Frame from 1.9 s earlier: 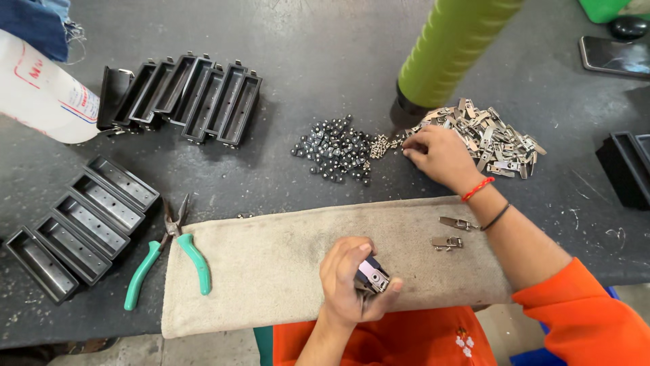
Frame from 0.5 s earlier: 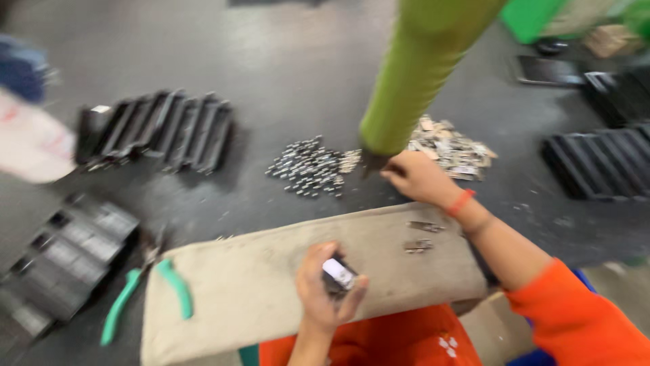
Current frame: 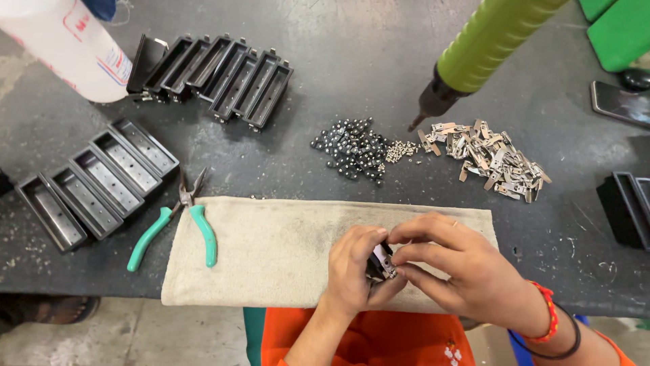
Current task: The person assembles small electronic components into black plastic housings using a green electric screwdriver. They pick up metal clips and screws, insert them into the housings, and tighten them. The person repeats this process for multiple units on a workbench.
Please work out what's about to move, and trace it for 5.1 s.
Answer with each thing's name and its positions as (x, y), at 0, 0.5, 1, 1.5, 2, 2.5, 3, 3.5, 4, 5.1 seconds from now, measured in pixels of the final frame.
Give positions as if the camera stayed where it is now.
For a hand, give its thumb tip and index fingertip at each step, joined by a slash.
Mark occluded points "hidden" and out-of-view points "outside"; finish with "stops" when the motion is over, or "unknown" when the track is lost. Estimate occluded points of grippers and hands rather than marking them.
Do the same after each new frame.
black plastic housing: (378, 264) (387, 262) (383, 256) (381, 253) (376, 250) (375, 249) (378, 251) (382, 254) (387, 249) (377, 229)
green electric screwdriver: (485, 47) (485, 47) (485, 47) (485, 47) (571, 166) (560, 253) (551, 249) (545, 245) (524, 233) (499, 143)
flat metal clip: (384, 261) (393, 261) (390, 251) (387, 248) (381, 244) (382, 244) (384, 247) (389, 249) (393, 244) (383, 222)
left hand: (406, 265)/(382, 231) (417, 271)/(391, 228) (413, 263)/(384, 221) (415, 258)/(382, 219) (408, 253)/(374, 215) (404, 255)/(373, 215) (410, 255)/(377, 217) (416, 257)/(379, 219) (423, 255)/(382, 214) (412, 234)/(371, 186)
right hand: (401, 274)/(400, 260) (410, 273)/(403, 262) (407, 264)/(396, 249) (487, 216)/(505, 200) (554, 152)/(554, 139) (555, 270)/(546, 244) (532, 261)/(531, 237) (506, 251)/(517, 231) (500, 238)/(515, 220) (464, 158)/(470, 146)

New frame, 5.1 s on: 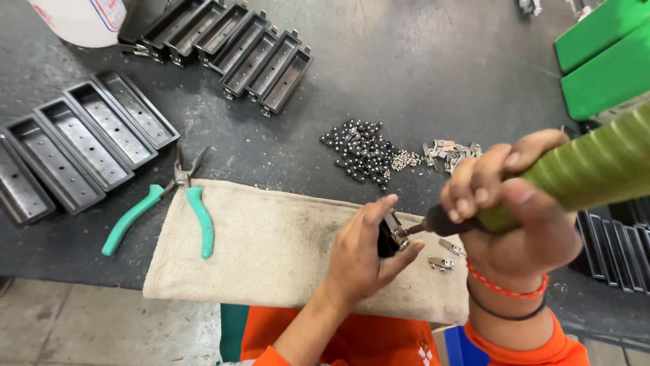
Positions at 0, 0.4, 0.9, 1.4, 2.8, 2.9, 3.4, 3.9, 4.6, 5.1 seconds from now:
black plastic housing: (390, 236) (394, 219) (397, 222) (399, 209) (371, 235) (370, 232) (383, 239) (382, 237) (385, 239) (390, 241)
green electric screwdriver: (559, 178) (597, 180) outside outside outside outside (607, 152) (590, 260) (596, 242) (589, 220)
flat metal clip: (396, 230) (400, 203) (401, 206) (403, 191) hidden hidden hidden hidden hidden hidden
left hand: (422, 245)/(390, 193) (410, 225)/(380, 171) (410, 231)/(390, 177) (419, 218)/(367, 158) (389, 239)/(376, 200) (391, 236)/(376, 203) (404, 247)/(389, 215) (401, 249)/(388, 215) (404, 246)/(391, 215) (408, 250)/(396, 216)
right hand: (522, 187)/(521, 175) (580, 218)/(564, 211) (412, 227)/(416, 213) (427, 214)/(419, 191) (423, 239)/(444, 212) (520, 222)/(538, 206) (551, 173)/(545, 154) (594, 297)/(547, 244) (596, 276)/(546, 225) (569, 252)/(531, 214)

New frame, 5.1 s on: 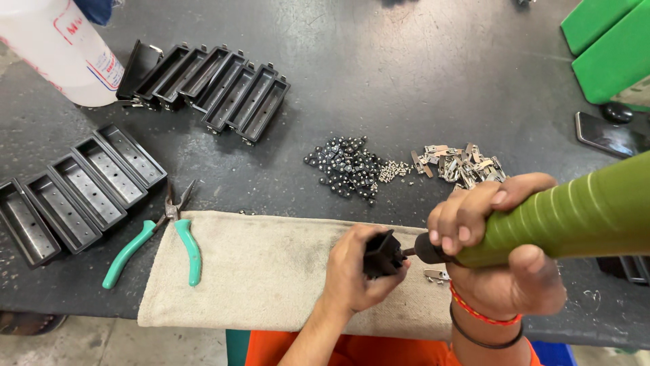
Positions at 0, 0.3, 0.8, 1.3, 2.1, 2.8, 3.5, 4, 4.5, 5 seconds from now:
black plastic housing: (382, 255) (381, 255) (374, 250) (370, 254) (346, 258) (353, 262) (363, 265) (363, 266) (362, 269) (369, 271)
green electric screwdriver: (554, 219) (548, 211) (604, 156) (594, 126) stops
flat metal clip: hidden hidden hidden hidden (404, 176) (408, 205) (414, 246) (388, 268) (377, 263) (374, 268)
left hand: (403, 263)/(384, 229) (403, 262)/(381, 230) (398, 256)/(375, 228) (394, 259)/(372, 229) (370, 264)/(350, 231) (376, 268)/(358, 235) (387, 272)/(367, 238) (385, 276)/(370, 239) (382, 279)/(369, 241) (389, 274)/(368, 239)
right hand: (540, 256)/(505, 216) (513, 246)/(491, 207) (543, 236)/(489, 178) (491, 204)/(477, 199) (405, 179)/(409, 171) (403, 189)/(409, 174) (415, 268)/(420, 245) (392, 288)/(411, 273) (382, 287)/(392, 273) (380, 290)/(389, 278)

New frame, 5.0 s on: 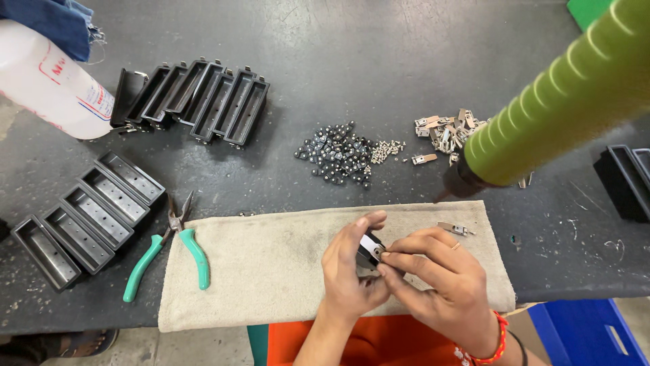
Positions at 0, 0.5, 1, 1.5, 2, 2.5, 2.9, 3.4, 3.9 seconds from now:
black plastic housing: (369, 252) (372, 255) (385, 220) (386, 226) (377, 250) (380, 251) (383, 251) (387, 245) (391, 243)
flat metal clip: (373, 248) (375, 251) (389, 216) (390, 219) (382, 247) (384, 246) (390, 245) (393, 241) (398, 238)
left hand: (391, 253)/(361, 220) (402, 255)/(373, 222) (395, 213)/(387, 199) (409, 229)/(384, 204) (407, 252)/(381, 220) (408, 249)/(384, 217) (413, 245)/(387, 208) (415, 245)/(387, 209) (422, 242)/(391, 206)
right hand: (383, 269)/(388, 256) (421, 174)/(419, 165) (396, 153)/(396, 146) (406, 165)/(407, 157) (453, 251)/(453, 239) (401, 264)/(400, 251) (409, 258)/(407, 248) (405, 245)/(422, 237) (433, 240)/(436, 225)

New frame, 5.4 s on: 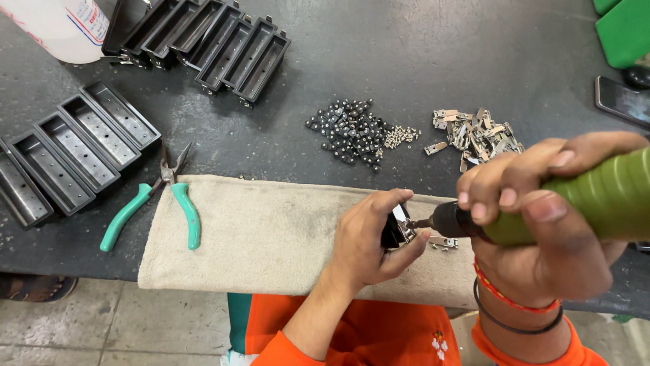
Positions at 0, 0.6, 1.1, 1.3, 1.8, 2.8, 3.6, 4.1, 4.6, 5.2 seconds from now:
black plastic housing: (395, 228) (405, 232) (408, 242) (409, 247) (404, 231) (397, 222) (378, 216) (377, 220) (379, 222) (382, 224)
green electric screwdriver: (564, 205) (571, 220) (548, 251) (529, 254) (585, 195) (590, 23) outside outside (622, 172) (610, 174)
flat metal clip: (403, 223) (412, 227) (417, 239) (419, 244) (416, 226) (412, 212) (388, 207) (387, 210) (389, 214) (392, 216)
left hand: (426, 230)/(405, 191) (431, 238)/(412, 199) (436, 246)/(416, 207) (440, 249)/(417, 209) (433, 246)/(402, 192) (413, 233)/(393, 195) (398, 224)/(375, 189) (399, 229)/(375, 194) (401, 230)/(378, 194) (409, 235)/(380, 197)
right hand: (544, 200)/(563, 181) (547, 219)/(573, 195) (580, 267)/(600, 221) (598, 282)/(606, 244) (593, 194)/(589, 174) (438, 223)/(441, 215) outside outside outside outside

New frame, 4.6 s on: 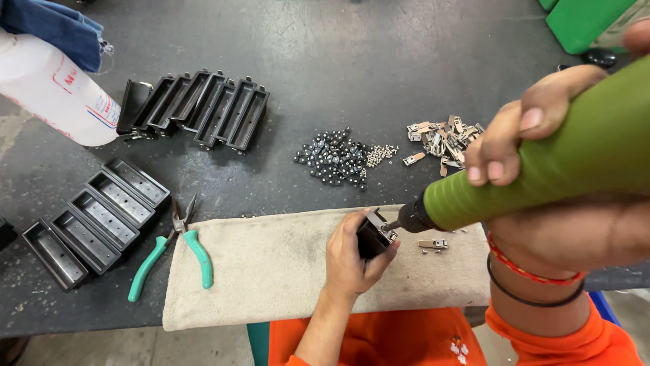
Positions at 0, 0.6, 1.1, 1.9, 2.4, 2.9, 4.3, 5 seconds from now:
black plastic housing: (374, 235) (376, 236) (374, 235) (354, 248) (344, 254) (337, 249) (360, 247) (369, 239)
green electric screwdriver: (548, 153) (534, 156) (529, 113) (348, 69) stops
flat metal clip: (382, 226) (384, 227) (381, 226) (368, 234) (453, 234) hidden hidden hidden
left hand: (397, 239)/(367, 209) (404, 243)/(369, 212) (399, 240)/(367, 211) (376, 250)/(350, 219) (370, 257)/(338, 225) (362, 254)/(333, 226) (383, 252)/(352, 222) (393, 244)/(364, 215)
right hand: outside/(582, 99) outside/(562, 112) outside/(536, 91) (372, 254)/(377, 230) (466, 241)/(457, 231) (450, 245)/(459, 233) (453, 247)/(459, 239) (457, 240)/(461, 233)

